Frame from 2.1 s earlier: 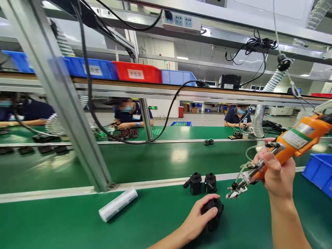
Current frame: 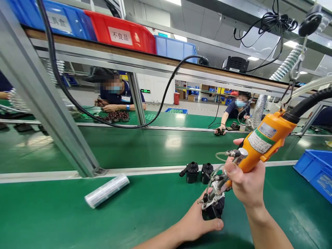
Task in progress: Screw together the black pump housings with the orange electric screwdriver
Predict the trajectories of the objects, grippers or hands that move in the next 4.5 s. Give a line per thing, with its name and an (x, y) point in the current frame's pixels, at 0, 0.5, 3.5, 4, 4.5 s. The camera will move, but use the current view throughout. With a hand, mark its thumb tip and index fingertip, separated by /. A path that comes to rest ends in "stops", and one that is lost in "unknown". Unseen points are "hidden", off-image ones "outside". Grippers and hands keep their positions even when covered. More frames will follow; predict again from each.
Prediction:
orange electric screwdriver: (253, 151) (235, 151) hidden hidden hidden
black pump housing: (213, 207) (213, 206) (174, 174) stops
black pump housing: hidden hidden outside outside (196, 221)
left hand: (226, 226)/(222, 184) (225, 225)/(225, 195) outside outside/(180, 237) (202, 244)/(201, 213)
right hand: (222, 162)/(236, 145) (206, 165)/(219, 158) unknown

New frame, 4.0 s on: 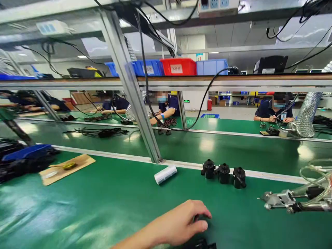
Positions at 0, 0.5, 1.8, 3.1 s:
orange electric screwdriver: hidden hidden (273, 147) (267, 160)
black pump housing: (201, 245) (227, 215) (238, 202) (243, 211)
left hand: (207, 233)/(213, 223) (233, 238)/(232, 210) (244, 200)/(244, 193) (255, 235)/(254, 196)

